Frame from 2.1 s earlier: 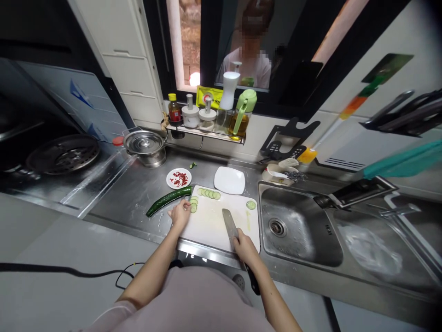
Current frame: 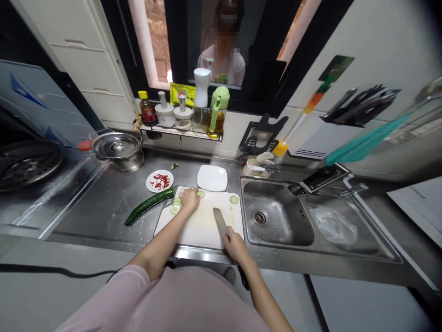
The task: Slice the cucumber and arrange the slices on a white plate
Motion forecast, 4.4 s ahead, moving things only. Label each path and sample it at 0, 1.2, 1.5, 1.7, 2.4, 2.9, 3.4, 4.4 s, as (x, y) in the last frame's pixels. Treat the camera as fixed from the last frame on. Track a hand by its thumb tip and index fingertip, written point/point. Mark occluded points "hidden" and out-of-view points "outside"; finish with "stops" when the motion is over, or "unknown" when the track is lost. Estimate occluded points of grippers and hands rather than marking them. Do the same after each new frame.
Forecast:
kitchen knife: (225, 232) (215, 225) (213, 224) stops
cucumber slice: (200, 194) (202, 211) stops
left hand: (198, 195)/(198, 191) (195, 206)/(199, 207) stops
right hand: (226, 236)/(225, 233) (220, 232)/(218, 229) (219, 232)/(216, 229) (219, 232)/(215, 228) (219, 232)/(214, 227) (218, 230)/(212, 225) (221, 235)/(215, 229) (220, 234)/(215, 228)

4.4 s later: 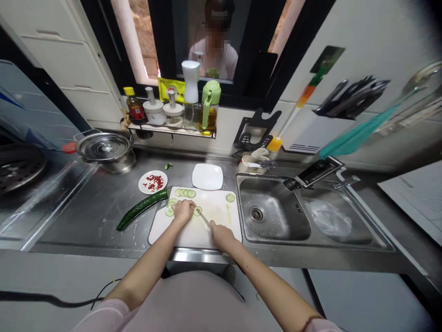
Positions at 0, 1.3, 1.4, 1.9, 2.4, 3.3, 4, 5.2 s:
kitchen knife: (208, 223) (224, 227) (223, 227) (219, 224) (219, 225) (217, 223) (217, 224) (211, 229)
cucumber slice: (198, 211) (186, 216) (177, 216) (164, 217) (169, 215) hidden hidden hidden
cucumber slice: (192, 194) (192, 194) (192, 194) (192, 194) (192, 194) (192, 194) (193, 195) (198, 213)
left hand: (192, 207)/(195, 207) (180, 214)/(181, 212) (172, 215)/(173, 213) (159, 217)/(160, 215) (162, 215)/(164, 212) (184, 203)/(185, 198) (187, 197)/(191, 192) (193, 209)/(195, 208)
right hand: (217, 233)/(211, 227) (227, 230)/(225, 227) (226, 229)/(224, 227) (221, 228)/(220, 226) (220, 228)/(219, 226) (219, 228)/(218, 225) (220, 230)/(218, 224) (217, 235)/(214, 231)

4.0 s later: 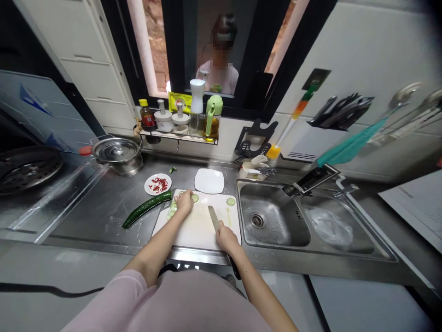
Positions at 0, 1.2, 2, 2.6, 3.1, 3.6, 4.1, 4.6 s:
cucumber slice: (195, 197) (199, 216) stops
left hand: (189, 199)/(193, 194) (195, 211)/(197, 210) stops
right hand: (219, 232)/(218, 226) (217, 236)/(214, 232) (216, 236)/(212, 232) (215, 235)/(211, 230) (214, 237)/(210, 231) (218, 243)/(214, 237) (219, 244)/(215, 238) (214, 237)/(210, 231)

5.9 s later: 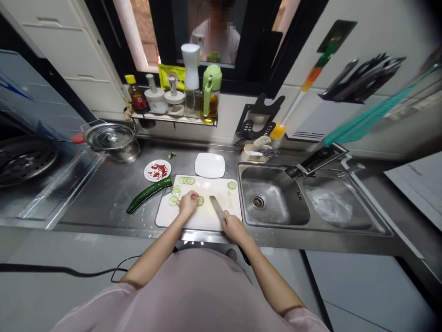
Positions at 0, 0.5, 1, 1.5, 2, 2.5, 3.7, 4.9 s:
cucumber slice: (200, 200) (176, 208) (171, 204) (172, 203) (173, 202) hidden hidden hidden
cucumber slice: (191, 181) (191, 181) (191, 181) (191, 181) (191, 181) (191, 181) (195, 183) (203, 199)
left hand: (197, 199)/(198, 197) (172, 207)/(173, 206) (164, 205)/(166, 202) (166, 204)/(169, 202) (167, 203)/(169, 201) (173, 196)/(175, 193) (191, 182)/(192, 179) (198, 194)/(201, 193)

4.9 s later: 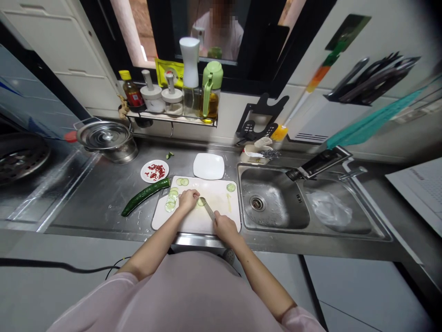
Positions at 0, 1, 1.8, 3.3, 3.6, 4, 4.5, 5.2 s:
kitchen knife: (212, 215) (211, 214) (210, 213) (226, 226) (227, 224) (225, 222) (222, 219) (221, 217)
cucumber slice: (201, 202) (201, 202) (202, 202) (202, 202) (202, 203) (185, 209) (171, 209) (169, 207)
left hand: (196, 196)/(199, 196) (197, 196)/(199, 196) (197, 197)/(200, 197) (197, 199)/(199, 198) (197, 200)/(201, 199) (183, 207)/(183, 206) (168, 208)/(167, 206) (162, 210)/(164, 207)
right hand: (217, 221)/(215, 218) (217, 223)/(213, 218) (217, 224)/(213, 218) (229, 229)/(228, 228) (230, 228)/(229, 225) (227, 225)/(227, 222) (224, 222)/(223, 221) (224, 222)/(222, 218)

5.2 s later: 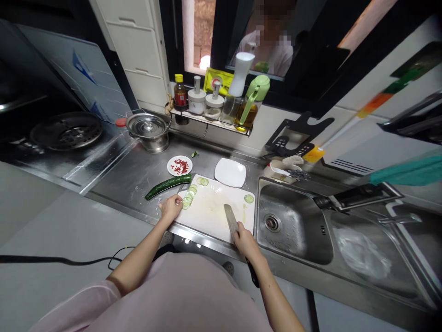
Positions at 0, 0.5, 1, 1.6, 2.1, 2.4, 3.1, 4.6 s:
cucumber slice: (204, 182) (204, 182) (205, 182) (206, 183) (221, 205) stops
left hand: (180, 204)/(181, 201) (190, 196)/(192, 193) (204, 183)/(205, 178) (206, 182)/(207, 180) (219, 201)/(219, 200) stops

